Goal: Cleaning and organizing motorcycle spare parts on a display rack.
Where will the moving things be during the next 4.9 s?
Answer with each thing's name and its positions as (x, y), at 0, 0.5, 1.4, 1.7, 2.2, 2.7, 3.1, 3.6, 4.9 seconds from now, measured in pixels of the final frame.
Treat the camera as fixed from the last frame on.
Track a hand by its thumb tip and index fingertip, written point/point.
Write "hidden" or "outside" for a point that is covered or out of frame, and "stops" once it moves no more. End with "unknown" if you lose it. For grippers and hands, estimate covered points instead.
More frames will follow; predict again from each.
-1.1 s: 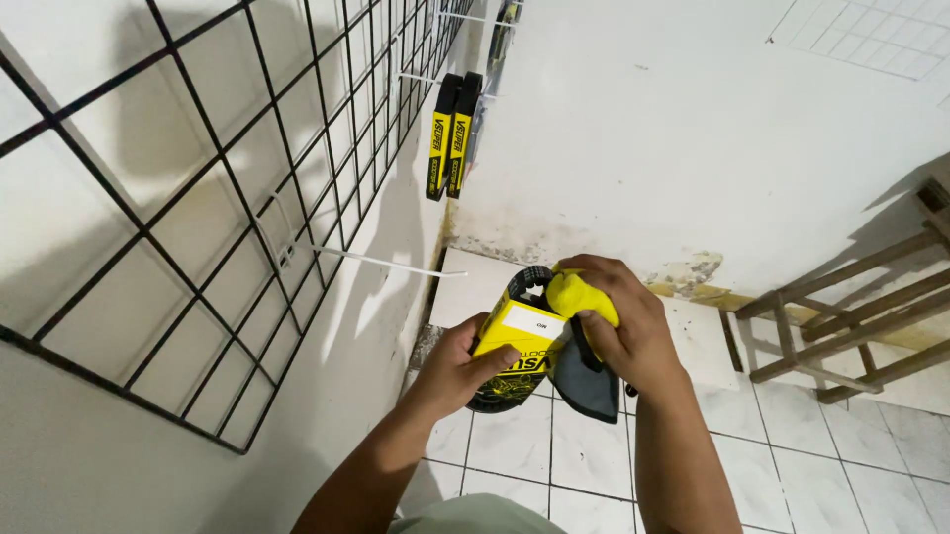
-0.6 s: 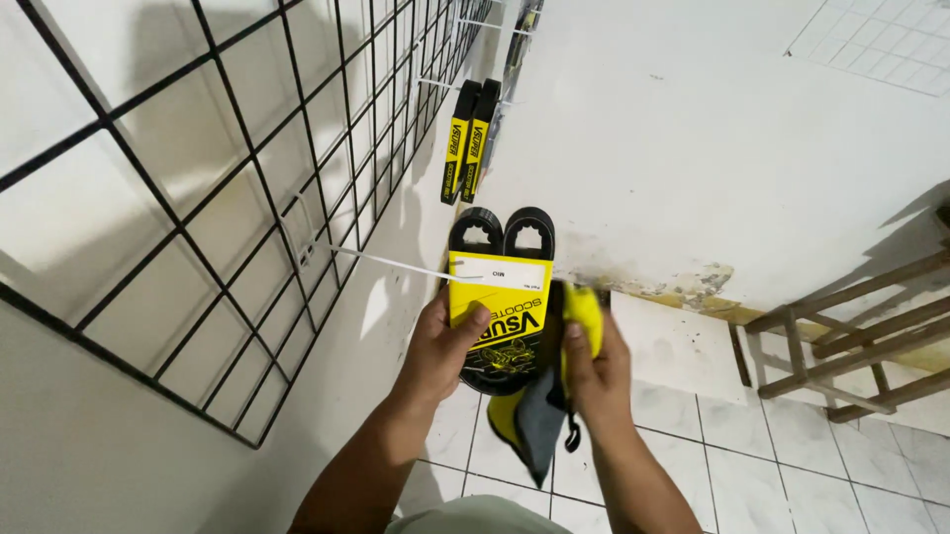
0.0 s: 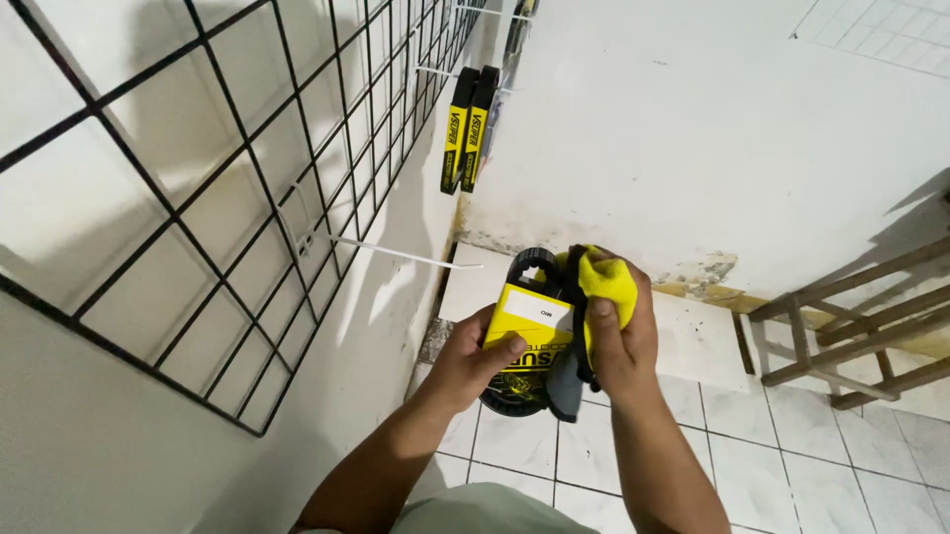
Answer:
drive belt in yellow sleeve: (525, 335) (527, 330) (534, 321) (538, 320) (532, 326) (545, 329) (554, 313) (557, 289) (550, 277)
yellow and gray cloth: (588, 319) (608, 351) (571, 364) (607, 334) (566, 312) (587, 315) (595, 290) (606, 317) (591, 253)
left hand: (524, 346)/(526, 332) (515, 338)/(518, 329) (524, 336)/(529, 323) (527, 338)/(525, 324) (534, 342)/(529, 328) (547, 347)/(541, 332) (554, 328)/(547, 311) (547, 304)/(541, 287) (549, 288)/(547, 273)
right hand: (602, 301)/(599, 260) (644, 325)/(648, 300) (573, 363)/(573, 326) (610, 333)/(637, 290) (571, 325)/(563, 288) (588, 328)/(585, 292) (595, 292)/(590, 262) (618, 277)/(611, 251) (592, 249)/(566, 221)

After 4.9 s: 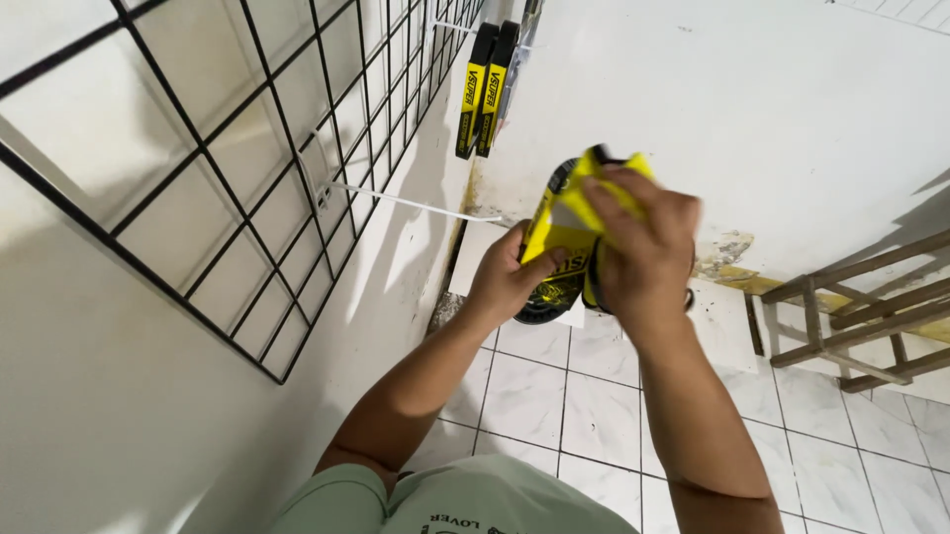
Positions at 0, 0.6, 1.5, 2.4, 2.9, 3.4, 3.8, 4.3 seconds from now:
drive belt in yellow sleeve: (560, 245) (541, 229) (539, 265) (552, 285) (528, 239) (545, 242) (527, 256) (543, 281)
yellow and gray cloth: (603, 215) (638, 216) (616, 236) (614, 294) (579, 310) (549, 345) (544, 327) (625, 265)
left hand: (558, 255)/(556, 241) (532, 247)/(527, 237) (532, 270)/(533, 253) (540, 288)/(550, 265) (510, 251)/(515, 225) (530, 261)/(487, 199) (521, 273)/(517, 206) (499, 269)/(554, 248)
right hand: (604, 212)/(578, 181) (655, 207)/(614, 185) (634, 230)/(607, 203) (596, 263)/(614, 205) (607, 285)/(609, 249) (558, 312)/(581, 275) (534, 335)/(536, 301) (615, 263)/(640, 209)

